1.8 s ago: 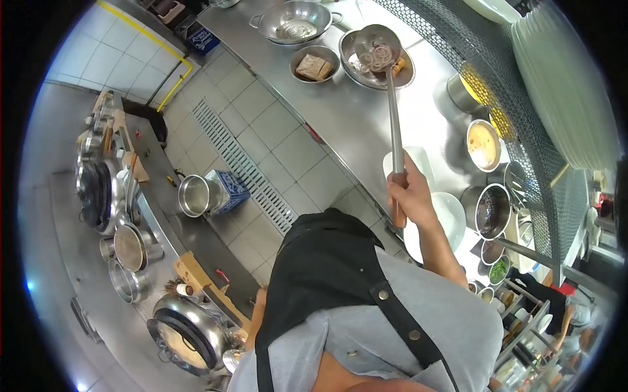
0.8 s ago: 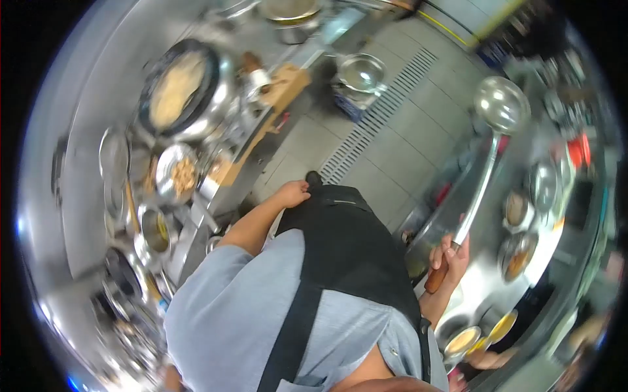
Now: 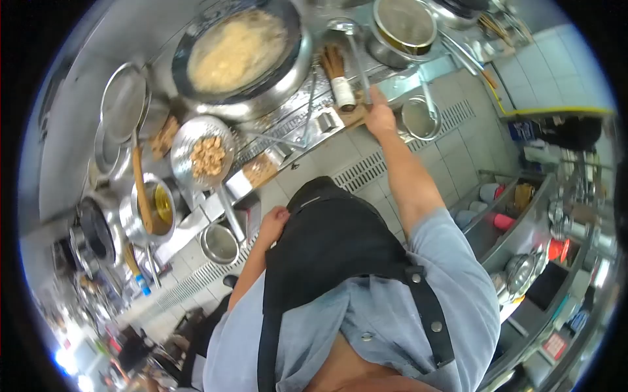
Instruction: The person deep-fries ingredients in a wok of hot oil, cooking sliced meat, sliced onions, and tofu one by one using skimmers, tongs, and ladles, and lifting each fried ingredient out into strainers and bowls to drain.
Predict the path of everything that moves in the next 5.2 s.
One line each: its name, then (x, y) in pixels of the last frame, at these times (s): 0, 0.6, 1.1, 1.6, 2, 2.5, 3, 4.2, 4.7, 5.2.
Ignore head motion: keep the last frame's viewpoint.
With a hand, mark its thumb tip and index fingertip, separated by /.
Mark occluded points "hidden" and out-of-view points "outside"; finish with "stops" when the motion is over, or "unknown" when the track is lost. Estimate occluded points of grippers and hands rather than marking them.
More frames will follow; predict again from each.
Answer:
mesh strainer with wooden handle: (130, 125) (130, 125) (130, 125) (130, 125) (130, 125) (130, 125) (119, 115) (236, 55) (253, 51) (247, 58)
small steel bowl: (493, 286) (493, 286) (495, 278) (404, 150) (264, 173) (244, 175) stops
block of sliced tofu: (492, 285) (492, 285) (493, 278) (403, 150) (267, 172) (247, 173) stops
left hand: (286, 214)/(283, 210) (326, 167)/(320, 166) (368, 173)/(360, 170) (364, 168)/(359, 166) (258, 195)/(259, 200) (238, 197)/(242, 202) (235, 210)/(239, 207) (307, 238)/(305, 241) (301, 237)/(298, 246) (290, 137)/(304, 135)
right hand: (363, 107)/(371, 89) (450, 215)/(449, 213) (480, 271)/(478, 280) (422, 163)/(416, 161) (298, 168)/(297, 161) (157, 189)/(163, 186) (134, 157)/(137, 156) (297, 75)/(291, 80) (295, 74)/(293, 83) (367, 124)/(376, 110)

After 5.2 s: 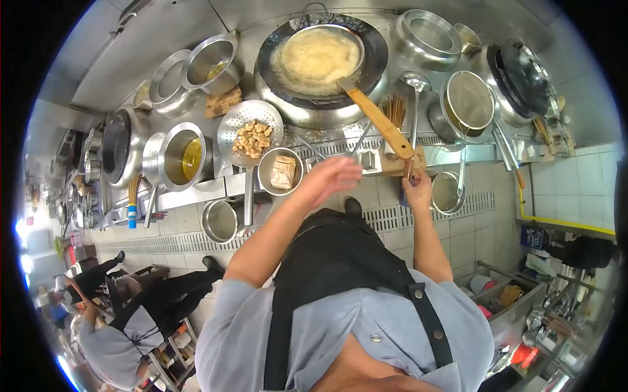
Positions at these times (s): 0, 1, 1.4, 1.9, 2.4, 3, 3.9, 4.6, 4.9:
long steel ladle with wooden grip: (414, 122) (370, 34) (346, 71) (344, 78) (344, 96) (422, 127) (410, 125) (417, 128) (417, 127)
mesh strainer with wooden handle: (336, 76) (325, 39) (310, 64) (299, 69) (301, 74) (309, 77) stops
small steel bowl: (281, 171) (281, 171) (281, 171) (281, 171) (281, 171) (281, 171) (249, 172) (223, 178) (224, 180)
block of sliced tofu: (284, 172) (284, 172) (284, 172) hidden hidden hidden (253, 172) (227, 178) (227, 180)
sliced meat pieces: hidden (319, 11) (307, 43) (297, 48) (301, 53) hidden hidden hidden hidden
left hand: (339, 158)/(350, 162) (345, 131)/(340, 126) (313, 146)/(311, 140) (290, 150)/(290, 144) (295, 141)/(295, 139) (267, 142)/(284, 146) (237, 194)/(239, 197) (219, 186)/(224, 189) (298, 115)/(308, 119)
right hand: (401, 178)/(413, 169) (401, 102)/(399, 81) (373, 141)/(374, 109) (360, 150)/(362, 117) (372, 164)/(370, 132) (411, 175)/(424, 157) (401, 163)/(410, 145) (412, 167)/(426, 157) (409, 167)/(422, 155)

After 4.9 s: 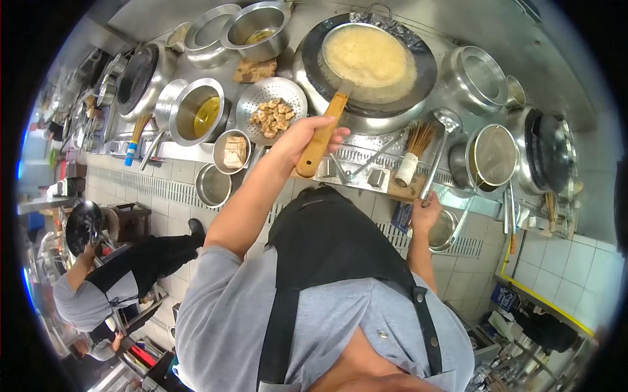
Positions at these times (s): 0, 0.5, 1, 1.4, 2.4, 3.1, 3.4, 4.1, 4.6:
long steel ladle with wooden grip: (436, 164) (469, 122) (413, 73) (399, 87) (437, 157) (428, 173) stops
mesh strainer with wooden handle: (351, 76) (364, 60) (367, 61) (344, 61) (243, 42) stops
small steel bowl: (233, 151) (233, 151) (233, 151) (233, 151) (233, 151) (231, 151) (227, 154) (221, 195) (257, 192)
block of sliced tofu: (234, 152) (234, 152) (234, 152) (234, 152) (234, 152) (235, 152) (232, 155) (226, 196) (261, 193)
perforated steel skimmer: (271, 113) (271, 113) (271, 113) (271, 113) (271, 113) (271, 113) (271, 113) (275, 121) (358, 52)
golden fried chunks: (272, 117) (272, 117) (272, 117) (272, 117) (272, 117) (272, 117) (272, 117) (282, 122) (359, 57)
sliced meat pieces: hidden (378, 35) (378, 43) (364, 45) (254, 28) hidden hidden (254, 26) (254, 26)
left hand: (327, 118)/(336, 124) (341, 144)/(342, 133) (336, 144)/(339, 130) (305, 147)/(311, 134) (226, 92)/(233, 90) (219, 171)/(219, 175) (219, 174)/(220, 172) (215, 214)/(213, 216) (246, 212)/(245, 215)
right hand: (414, 199)/(430, 192) (436, 177)/(451, 165) (411, 137)/(427, 111) (395, 150)/(408, 125) (399, 199)/(415, 188) (362, 186)/(369, 179) (260, 182)/(263, 182) (298, 196)/(298, 185) (374, 118)/(379, 116)

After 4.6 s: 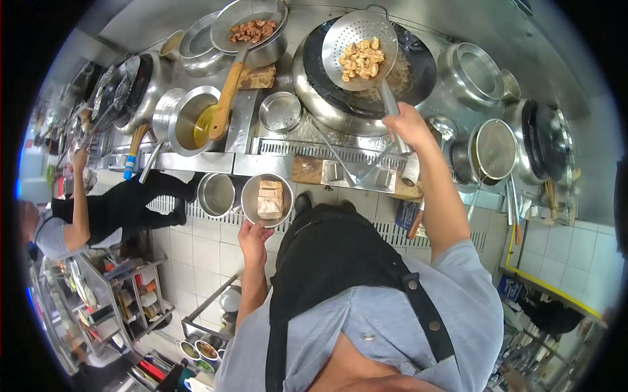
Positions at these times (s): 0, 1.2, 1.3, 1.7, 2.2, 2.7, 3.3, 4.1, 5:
long steel ladle with wooden grip: (435, 162) (435, 162) (435, 162) (436, 171) (421, 145) (397, 145) (413, 108) (403, 101) (433, 102)
small steel bowl: (267, 200) (224, 212) (228, 211) (303, 167) (334, 68) (354, 69) (293, 149) (298, 174) (311, 182)
block of sliced tofu: (270, 200) (230, 209) (234, 209) (300, 163) (315, 63) (358, 83) (390, 67) (378, 67) (378, 67)
perforated steel skimmer: (361, 54) (276, 113) stops
left hand: (257, 221)/(255, 223) (217, 233)/(215, 232) (220, 232)/(219, 231) (282, 190)/(282, 190) (324, 98)/(319, 102) (331, 66)/(328, 62) (270, 169)/(264, 176) (278, 198)/(274, 205) (288, 202)/(284, 207)
right hand: (384, 120)/(388, 118) (273, 180)/(283, 166) (289, 182)/(299, 165) (418, 212)/(427, 207) (423, 235)/(422, 213) (409, 203)/(393, 185) (412, 143)/(408, 137) (429, 149)/(425, 127) (422, 140)/(421, 134)

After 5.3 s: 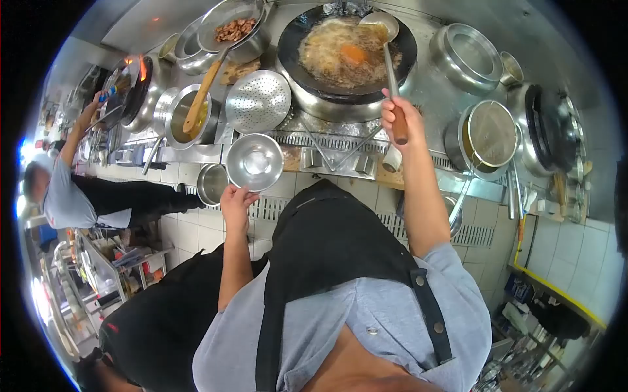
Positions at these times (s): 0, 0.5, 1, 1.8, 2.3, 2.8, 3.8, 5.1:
long steel ladle with wooden grip: (391, 73) (387, 71) (426, 145) (417, 154) stops
mesh strainer with wooden handle: (227, 44) (227, 44) (227, 44) (226, 41) (224, 34) (221, 33) (220, 41) (302, 77)
small steel bowl: (254, 162) (228, 162) (219, 153) (219, 147) stops
sliced meat pieces: (234, 30) (234, 30) (234, 30) (225, 31) (218, 27) (210, 23) (197, 30) (302, 56)
left hand: (242, 186)/(240, 189) (222, 185)/(222, 188) (211, 173)/(210, 175) (205, 186)/(210, 189) (211, 191)/(215, 194) (202, 182)/(205, 184) (49, 275)/(38, 273) (186, 145)/(197, 134)
right hand: (392, 98)/(383, 92) (389, 121)/(384, 107) (394, 182)/(408, 170) (187, 80)/(188, 86) (180, 80)/(181, 81) (178, 85)/(180, 87) (181, 119)/(188, 114) (216, 229)/(228, 216)

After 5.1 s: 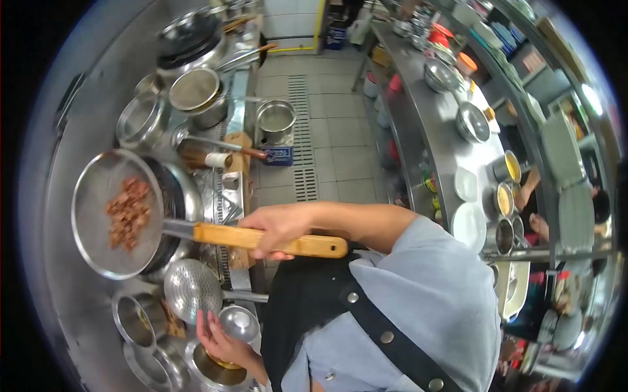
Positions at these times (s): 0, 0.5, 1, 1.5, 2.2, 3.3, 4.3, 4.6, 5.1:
mesh strainer with wooden handle: (149, 223) (408, 80) (483, 100) (466, 84) (209, 70) (477, 92) (354, 31) (169, 104) (129, 321)
sliced meat pieces: (129, 213) (374, 70) (464, 110) (470, 122) (470, 122) (470, 122) (470, 122) hidden hidden
left hand: (206, 326)/(197, 316) (278, 212)/(274, 198) (368, 159)/(365, 149) (377, 150)/(373, 141) (352, 159)/(332, 152) (476, 99)/(478, 97) (395, 136)/(373, 124) (292, 206)/(270, 200) (193, 331)/(190, 329)
right hand: (255, 258)/(243, 250) (414, 155)/(407, 148) (476, 139)/(466, 133) (458, 137)/(452, 135) (305, 141)/(297, 133) (467, 149)/(465, 147) (365, 112)/(369, 109) (281, 179)/(263, 167) (271, 202)/(270, 201)

